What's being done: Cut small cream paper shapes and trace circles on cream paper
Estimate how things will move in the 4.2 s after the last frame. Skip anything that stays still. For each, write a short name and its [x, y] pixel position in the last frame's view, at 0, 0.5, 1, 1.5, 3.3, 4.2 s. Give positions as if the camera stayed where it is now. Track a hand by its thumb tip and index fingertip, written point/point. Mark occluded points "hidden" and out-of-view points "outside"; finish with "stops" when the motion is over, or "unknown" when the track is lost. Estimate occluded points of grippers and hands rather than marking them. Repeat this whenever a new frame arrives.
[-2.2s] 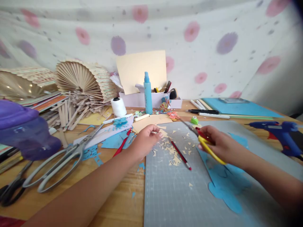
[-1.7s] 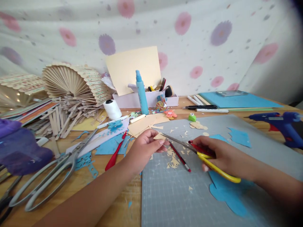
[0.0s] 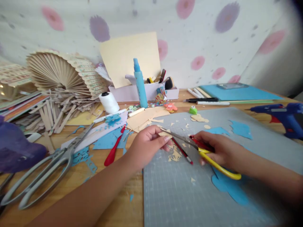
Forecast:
red and yellow handled scissors: [199, 149] [204, 145] [201, 151] [199, 153] hidden [199, 153]
left hand: [172, 139]/[169, 139] [169, 136]/[165, 137] [167, 134]/[162, 132] [169, 139]/[165, 141] [168, 136]/[163, 138] [172, 141]/[168, 141]
right hand: [194, 159]/[196, 152] [199, 156]/[203, 154] [195, 162]/[196, 156] [193, 165]/[194, 158] unknown

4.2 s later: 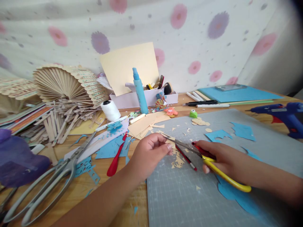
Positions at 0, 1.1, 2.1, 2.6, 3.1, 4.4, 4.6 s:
small cream paper piece: [170, 142] [167, 140] [167, 141] [166, 140] [166, 140] [164, 137] [164, 136]
left hand: [174, 146]/[170, 146] [172, 143]/[168, 145] [172, 143]/[166, 147] [171, 143]/[168, 145] [171, 143]/[167, 144] [168, 139]/[160, 138] [168, 141]/[159, 136]
right hand: [195, 166]/[197, 161] [200, 165]/[201, 164] [196, 165]/[201, 166] [207, 174]/[204, 173] [201, 166]/[200, 173] [200, 163]/[196, 159] [198, 165]/[196, 159]

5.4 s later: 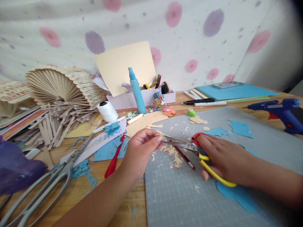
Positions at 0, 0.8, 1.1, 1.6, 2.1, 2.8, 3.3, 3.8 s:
red and yellow handled scissors: [199, 154] [200, 159] [200, 158] [199, 159] [199, 158] [199, 157] [202, 159] hidden
left hand: [164, 136]/[159, 136] [167, 141]/[163, 143] [168, 139]/[164, 139] [168, 139]/[162, 139] [166, 141]/[168, 145] [169, 140]/[169, 147] [169, 144]/[161, 142] [169, 144]/[164, 145]
right hand: [194, 168]/[193, 149] [194, 170]/[192, 161] [196, 171]/[191, 160] [191, 173]/[193, 159] [192, 170]/[191, 159] [194, 168]/[192, 165] [200, 172]/[195, 163] unknown

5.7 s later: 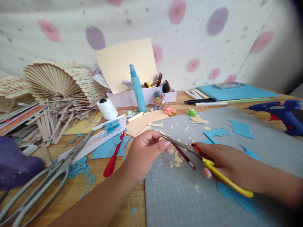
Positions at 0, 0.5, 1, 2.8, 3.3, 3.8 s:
red and yellow handled scissors: hidden hidden [207, 145] [207, 141] [213, 129] [215, 131]
rectangular cream paper sheet: [146, 120] [146, 120] [146, 120] [137, 114] [132, 102] [177, 167]
left hand: [171, 143]/[167, 143] [170, 143]/[164, 147] [168, 140]/[166, 145] [132, 118]/[129, 118] [122, 105]/[120, 110] [171, 181]/[170, 192]

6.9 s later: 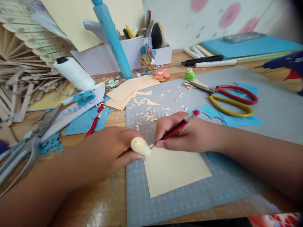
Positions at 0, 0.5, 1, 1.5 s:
red and black pencil: [176, 128] [197, 190] hidden [119, 124]
cream cylindrical craft tool: hidden [144, 147] [151, 145] [152, 142]
right hand: [158, 147]/[166, 149] [159, 169]/[168, 179] [170, 131]/[183, 140] [121, 123]/[131, 121]

